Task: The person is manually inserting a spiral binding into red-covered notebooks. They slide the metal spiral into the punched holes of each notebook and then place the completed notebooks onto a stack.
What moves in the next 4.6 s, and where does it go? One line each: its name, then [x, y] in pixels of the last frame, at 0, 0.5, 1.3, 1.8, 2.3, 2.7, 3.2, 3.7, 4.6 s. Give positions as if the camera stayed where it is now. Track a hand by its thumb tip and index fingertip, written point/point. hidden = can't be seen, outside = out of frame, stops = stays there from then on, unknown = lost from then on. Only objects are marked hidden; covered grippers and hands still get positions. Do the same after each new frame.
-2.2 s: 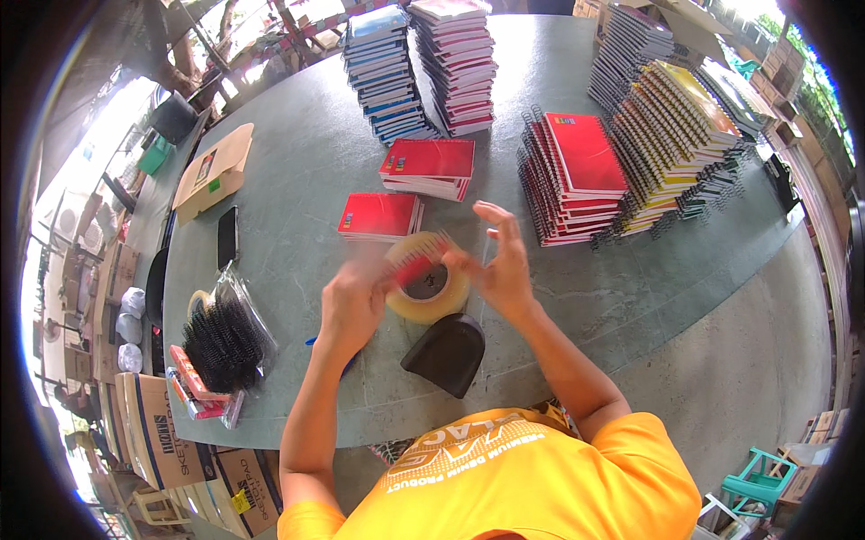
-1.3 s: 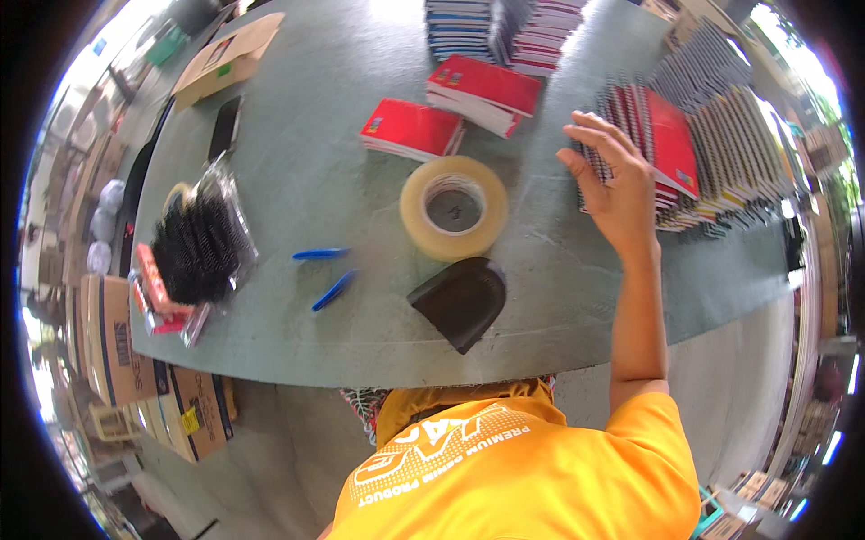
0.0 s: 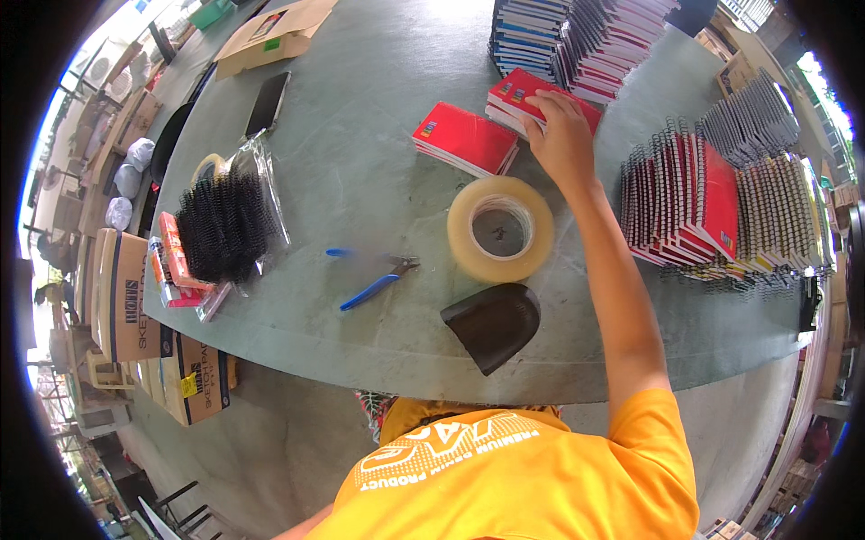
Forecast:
red notebook: [538, 99] [546, 94] [451, 204] [477, 232] [491, 214] [481, 208] [500, 213] [502, 210] [512, 216]
black spiral coil: hidden hidden hidden hidden hidden [261, 190] [332, 178] [319, 163] [420, 211]
left hand: [379, 489]/[376, 482] [368, 430]/[371, 414] [431, 235]/[428, 225] [400, 215]/[398, 196] [268, 197]/[260, 208] [275, 192]/[267, 191] [342, 188]/[335, 181] [305, 129]/[315, 148] [444, 209]/[435, 202]
right hand: [521, 121]/[526, 104] [555, 108]/[556, 91] outside [486, 234]/[487, 217] [497, 212]/[504, 205] [475, 203]/[475, 187] [475, 206]/[468, 195] [474, 205]/[473, 199] [453, 208]/[470, 200]

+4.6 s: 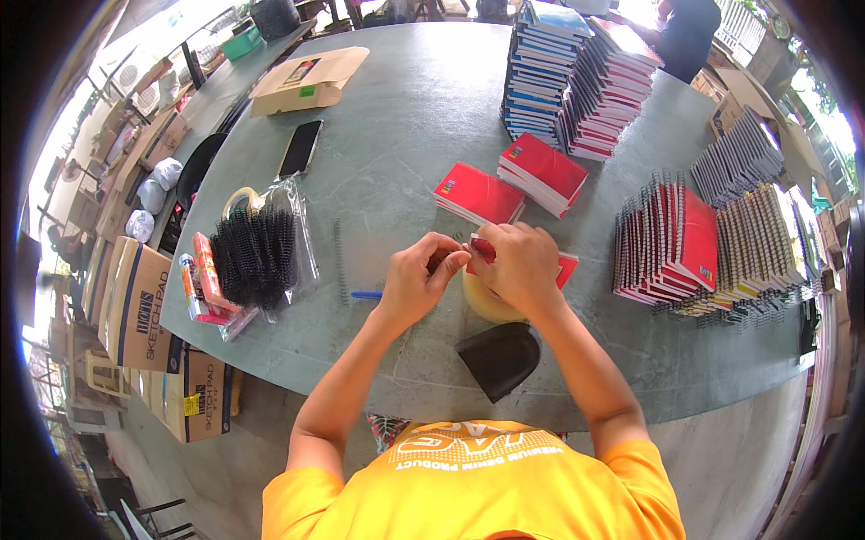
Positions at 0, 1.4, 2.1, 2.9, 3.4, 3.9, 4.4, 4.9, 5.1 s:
red notebook: [520, 261] [515, 255] [533, 263] [537, 272] [524, 255] [550, 261] [547, 271] [568, 235] [693, 220]
black rubber pad: [499, 359] [456, 258] [494, 259] [520, 240] [506, 361] stops
black spiral coil: [443, 254] [437, 217] hidden hidden [520, 249] [525, 250] [523, 258] [592, 245] [731, 234]
left hand: [464, 253]/[456, 247] [440, 278]/[436, 230] [480, 245]/[497, 217] [501, 216]/[508, 183] [521, 292]/[526, 265] [558, 278]/[564, 260] [548, 269]/[558, 258] [551, 304]/[564, 276] [539, 284]/[555, 258]
right hand: [471, 253]/[485, 247] [532, 259]/[528, 240] [531, 275]/[527, 257] [525, 278]/[517, 260] [536, 267]/[535, 246] [538, 275]/[534, 258] [535, 276]/[534, 262] [565, 265]/[561, 245] [714, 233]/[711, 212]

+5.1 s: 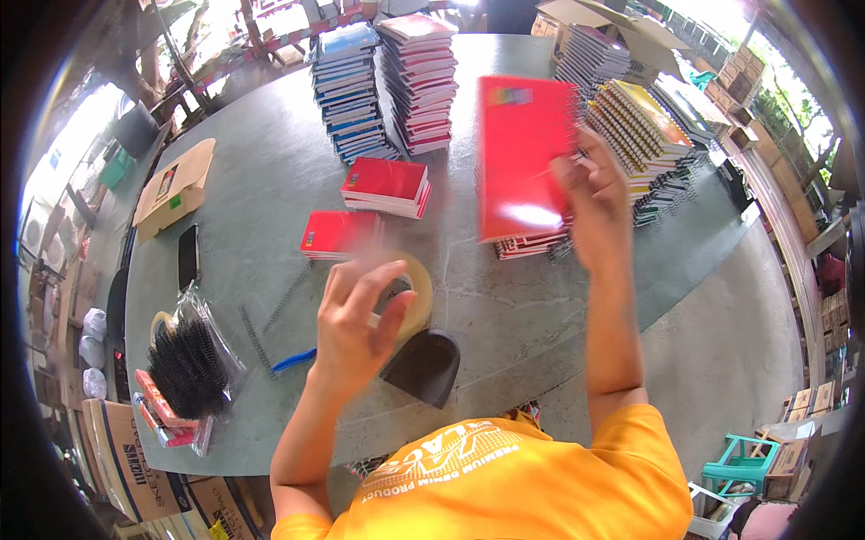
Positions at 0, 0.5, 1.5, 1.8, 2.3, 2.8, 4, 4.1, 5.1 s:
red notebook: [526, 158] [559, 169] [542, 165] stops
red notebook: [339, 232] [339, 232] [316, 214] [392, 252] [390, 278] [377, 274] [377, 276] [376, 274] [366, 275]
black spiral coil: [574, 148] [585, 165] [519, 170] stops
black spiral coil: [284, 300] [284, 300] [284, 300] [284, 300] [284, 300] [278, 307] [325, 291] [324, 287] [301, 291]
left hand: [399, 292]/[397, 264] [380, 326]/[382, 310] [324, 334]/[318, 326] [358, 287]/[358, 281] [280, 320]/[266, 307] [267, 284]/[261, 266] [328, 295]/[318, 275] [331, 288]/[320, 272] [559, 452]/[540, 435]
right hand: [551, 158]/[545, 139] [586, 169]/[580, 154] [340, 234]/[334, 222] [433, 245]/[435, 212] [375, 284]/[367, 277] [362, 276]/[352, 270] [347, 293]/[346, 284] [346, 286]/[344, 276] [356, 266]/[349, 253]

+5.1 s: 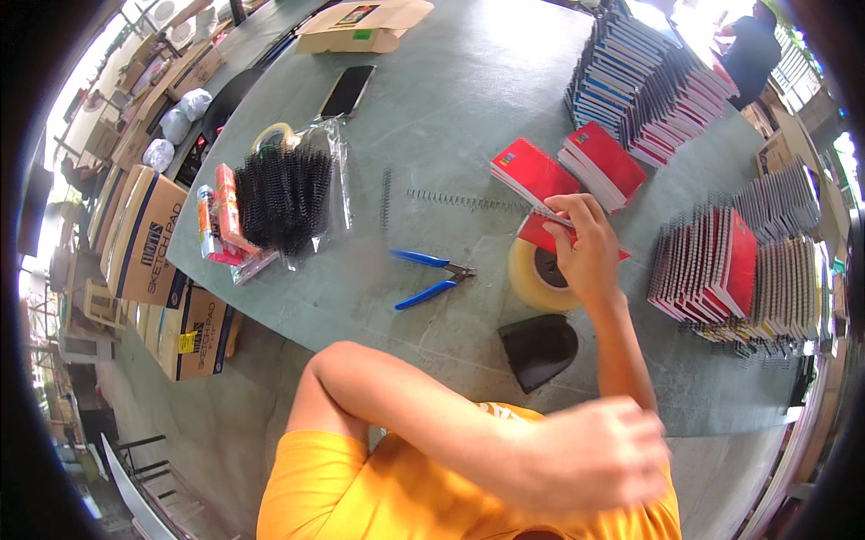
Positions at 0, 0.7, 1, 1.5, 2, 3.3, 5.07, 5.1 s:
red notebook: [561, 236] [569, 244] [563, 245] [572, 254] [581, 260] [566, 252] [581, 279] [585, 279]
black rubber pad: [538, 351] [527, 240] [527, 261] [545, 267] [571, 260] [530, 365] stops
black spiral coil: [468, 201] [484, 208] [490, 211] hidden hidden [568, 248] [568, 268] [572, 268]
left hand: [629, 498]/[629, 478] [494, 235]/[537, 199] [515, 253]/[549, 233] [530, 248]/[553, 223] [550, 245]/[579, 224] [559, 254]/[563, 234] [582, 293]/[603, 279] [583, 295]/[606, 280]
right hand: [548, 219]/[551, 204] [581, 250]/[578, 237] [575, 256]/[573, 243] [569, 262]/[566, 244] [564, 265]/[559, 245] [574, 264]/[576, 237] [573, 282]/[572, 262] [574, 283]/[572, 262]

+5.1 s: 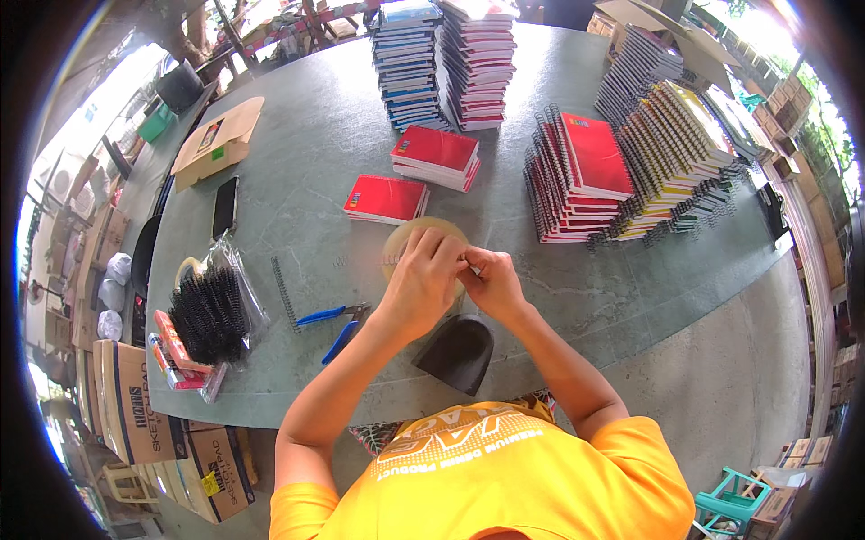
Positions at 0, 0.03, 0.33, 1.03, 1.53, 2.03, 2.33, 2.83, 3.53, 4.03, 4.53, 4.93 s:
red notebook: [453, 259] [455, 257] [602, 81] [603, 156] stops
red notebook: [385, 197] [385, 197] [385, 198] [384, 200] [384, 201] [418, 230] [421, 247] [418, 243] stops
black spiral coil: [432, 256] [435, 255] [591, 84] [578, 154] stops
black spiral coil: [284, 293] [284, 293] [284, 293] [284, 293] [282, 294] [351, 268] [355, 267] [356, 259] [355, 257] [357, 254] [349, 252] [339, 253]
left hand: [456, 270]/[465, 248] [458, 271]/[467, 247] [418, 243]/[411, 215] [347, 289]/[341, 282] [299, 298]/[289, 292] [380, 246]/[379, 239] [378, 260]/[379, 254] [371, 266]/[365, 256] [370, 263]/[365, 261] [367, 256]/[361, 257] [355, 259]/[348, 249] [471, 348]/[466, 319]
right hand: [457, 265]/[446, 249] [457, 266]/[445, 249] [624, 145]/[619, 106] [560, 175]/[576, 158] [373, 221]/[375, 212] [456, 223]/[462, 193] [394, 258]/[394, 244] [400, 248]/[394, 241] [398, 250]/[390, 245] [400, 248]/[390, 243] [381, 242]/[383, 230] [381, 245]/[380, 233]

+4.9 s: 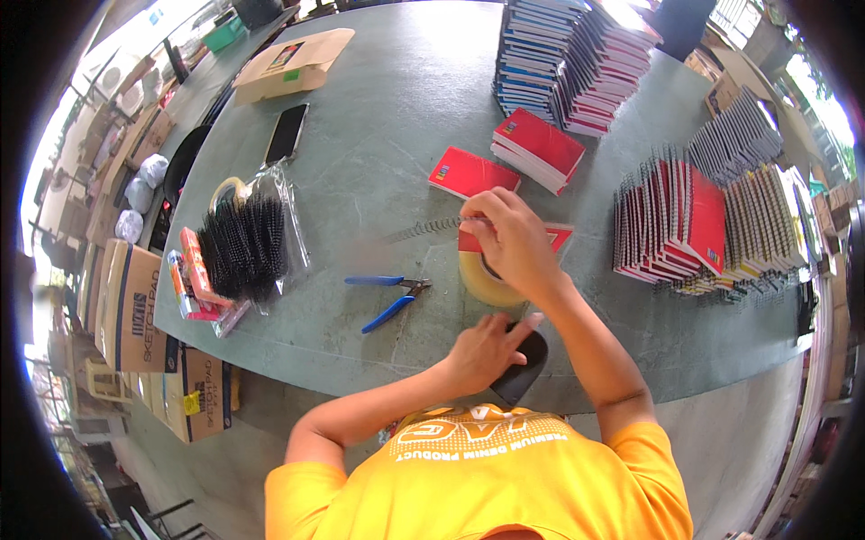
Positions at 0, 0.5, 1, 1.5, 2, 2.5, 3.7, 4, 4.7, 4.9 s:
red notebook: [511, 238] [507, 241] [519, 247] [526, 254] [495, 243] [523, 246] [516, 257] [527, 216] [703, 215] [698, 205]
black rubber pad: [520, 362] [457, 213] [495, 236] [517, 253] [515, 325] [512, 344] stops
black spiral coil: [426, 227] [489, 223] [515, 231] [509, 230] [503, 229] [547, 243] [500, 238] [555, 214] [729, 222] [724, 212]
left hand: [518, 355]/[522, 325] [429, 217]/[433, 179] [460, 235]/[475, 195] [477, 238]/[502, 205] [506, 316]/[519, 284] [515, 251]/[528, 227] [529, 260]/[538, 247] [497, 260]/[503, 234] [479, 305]/[485, 282] [470, 302]/[477, 281]
right hand: [468, 229]/[471, 216] [529, 249]/[525, 233] [525, 253]/[520, 234] [517, 254]/[510, 234] [514, 255]/[509, 233] [532, 259]/[530, 240] [527, 272]/[528, 256] [595, 248]/[609, 224] [721, 228]/[726, 213] [717, 216]/[720, 200]

